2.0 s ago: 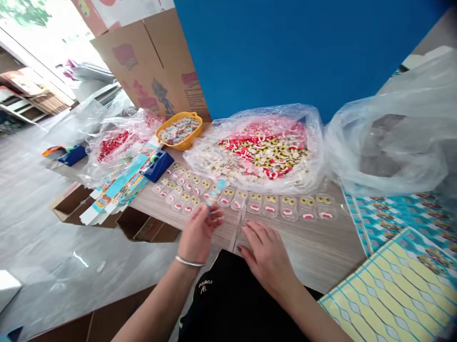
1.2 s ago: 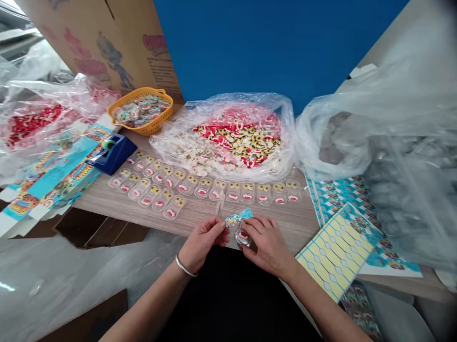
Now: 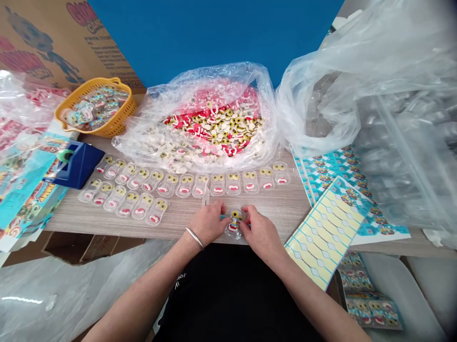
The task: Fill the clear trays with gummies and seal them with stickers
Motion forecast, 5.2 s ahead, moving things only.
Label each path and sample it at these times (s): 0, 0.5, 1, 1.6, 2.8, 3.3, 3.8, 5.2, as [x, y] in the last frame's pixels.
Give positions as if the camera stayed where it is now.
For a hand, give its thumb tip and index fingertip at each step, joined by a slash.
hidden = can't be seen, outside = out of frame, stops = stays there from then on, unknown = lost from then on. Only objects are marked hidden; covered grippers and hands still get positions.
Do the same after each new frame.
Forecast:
clear gummy tray: [234, 225] [212, 248] [212, 247] [248, 245] [252, 230] [166, 165] hidden hidden
blue printed sticker: [235, 220] [207, 248] [211, 245] [243, 241] [252, 230] [167, 162] hidden hidden
yellow sticker backing sheet: [328, 234] [328, 234] [328, 234] [328, 234] [328, 234] [320, 237] [312, 240] [365, 262]
left hand: [231, 219]/[226, 215] [208, 253]/[208, 252] [211, 244]/[208, 247] [250, 248]/[249, 240] [252, 227]/[250, 223] [168, 158]/[168, 162] unknown
right hand: [243, 222]/[242, 212] [217, 243]/[218, 234] [233, 243]/[235, 251] [247, 239]/[254, 230] [255, 233]/[249, 233] unknown

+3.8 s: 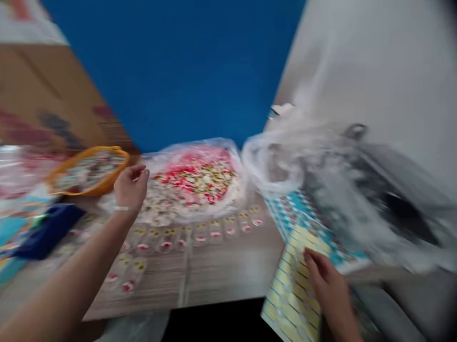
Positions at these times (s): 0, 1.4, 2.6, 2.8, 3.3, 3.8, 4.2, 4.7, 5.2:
clear gummy tray: [256, 216] [256, 216] [256, 216] [256, 216] [260, 218] [253, 266] [260, 262] [258, 262] [242, 279]
blue printed sticker: hidden [320, 234] [336, 238] [293, 247] [222, 239] [252, 257] [261, 274] [258, 259] [241, 274]
yellow sticker backing sheet: [296, 285] [319, 298] [307, 293] [310, 280] stops
right hand: [304, 261]/[303, 255] [326, 245]/[319, 238] [346, 260]/[346, 254] [292, 264]/[290, 256] [263, 214]/[257, 206] [259, 261]/[255, 248] [276, 269]/[272, 256] [267, 260]/[265, 253] [251, 275]/[250, 268]

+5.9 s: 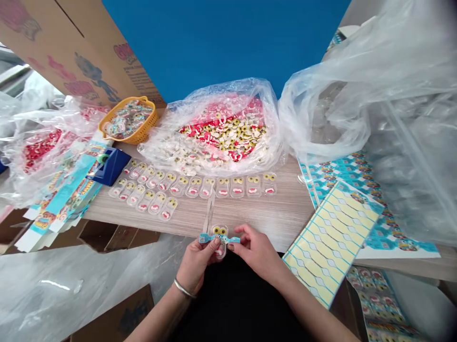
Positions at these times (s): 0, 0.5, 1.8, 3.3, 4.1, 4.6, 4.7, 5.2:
clear gummy tray: [219, 242] [251, 240] [271, 226] [256, 223] [246, 219] [211, 185] [156, 147] hidden
blue printed sticker: [220, 239] [246, 231] [271, 224] [256, 222] [246, 219] [212, 181] [155, 143] hidden
yellow sticker backing sheet: [333, 241] [333, 241] [333, 241] [333, 241] [333, 241] [333, 241] [328, 242] [316, 245]
left hand: [222, 239]/[222, 245] [252, 239]/[255, 246] [266, 219]/[267, 221] [257, 226]/[256, 221] [249, 221]/[246, 216] [205, 179]/[203, 173] [161, 145]/[155, 144] [210, 136]/[208, 133]
right hand: [231, 244]/[233, 236] [253, 234]/[252, 241] [279, 223]/[275, 220] [260, 220]/[260, 213] [256, 216]/[258, 210] [266, 213]/[266, 201] [273, 209]/[271, 203] [354, 222]/[356, 218]

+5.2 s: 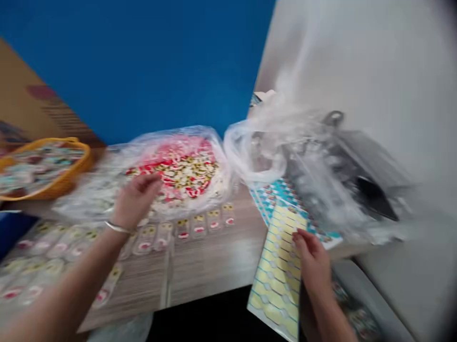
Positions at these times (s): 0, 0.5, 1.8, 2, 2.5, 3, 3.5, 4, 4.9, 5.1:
clear gummy tray: [228, 215] [228, 215] [228, 215] [228, 215] [228, 215] [228, 215] [232, 229] [229, 253] stops
blue printed sticker: hidden [296, 209] [296, 211] [302, 212] [327, 198] [222, 219] [189, 232] [230, 257] [228, 250] [228, 250]
yellow sticker backing sheet: [279, 268] [287, 274] [304, 282] [289, 270] [282, 270] [286, 264] stops
left hand: [165, 183]/[164, 178] [284, 210]/[282, 200] [300, 220]/[296, 220] [276, 214]/[275, 207] [285, 223]/[291, 217] [219, 231]/[217, 234] [186, 244]/[184, 246] [226, 262]/[222, 270] [221, 248]/[219, 244] [223, 248]/[218, 245]
right hand: [298, 238]/[298, 232] [302, 249]/[298, 243] [309, 213]/[301, 215] [314, 208]/[307, 210] [344, 223]/[341, 218] [243, 247]/[232, 237] [236, 227]/[232, 219] [251, 245]/[246, 234] [238, 250]/[236, 238] [238, 250]/[234, 240]

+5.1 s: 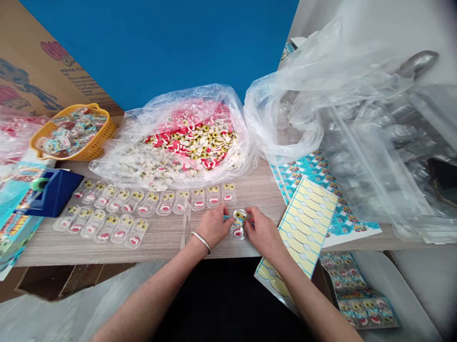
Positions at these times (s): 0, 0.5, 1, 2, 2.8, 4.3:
clear gummy tray: [239, 224] [204, 254] [192, 262] [218, 240] [228, 247] hidden
blue printed sticker: [239, 221] [200, 253] [192, 258] [212, 239] [228, 246] hidden
yellow sticker backing sheet: [300, 239] [300, 239] [300, 239] [300, 239] [300, 239] [311, 249]
left hand: [234, 219]/[229, 216] [196, 263]/[197, 266] [193, 261]/[196, 264] [221, 239]/[218, 231] [226, 243]/[231, 243] unknown
right hand: [249, 222]/[245, 213] [213, 248]/[209, 241] [208, 255]/[211, 246] [233, 232]/[230, 230] [235, 243]/[232, 247] [328, 266]/[322, 264]

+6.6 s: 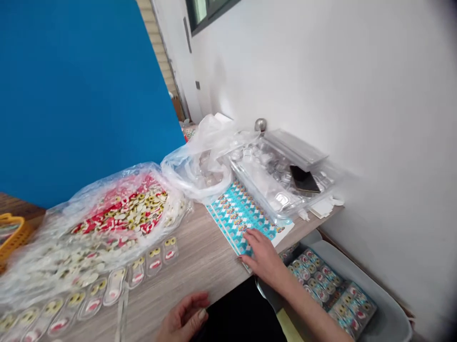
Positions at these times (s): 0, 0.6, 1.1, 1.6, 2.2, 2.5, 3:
full blue sticker sheet: [246, 219] [246, 219] [246, 219] [244, 220] [245, 215] [246, 218] [242, 239]
right hand: [244, 256]/[241, 239] [246, 247]/[247, 243] [244, 243]/[247, 242] [238, 243]/[240, 248] [237, 245]/[236, 242] [237, 242]/[235, 245] [221, 262]/[219, 269]

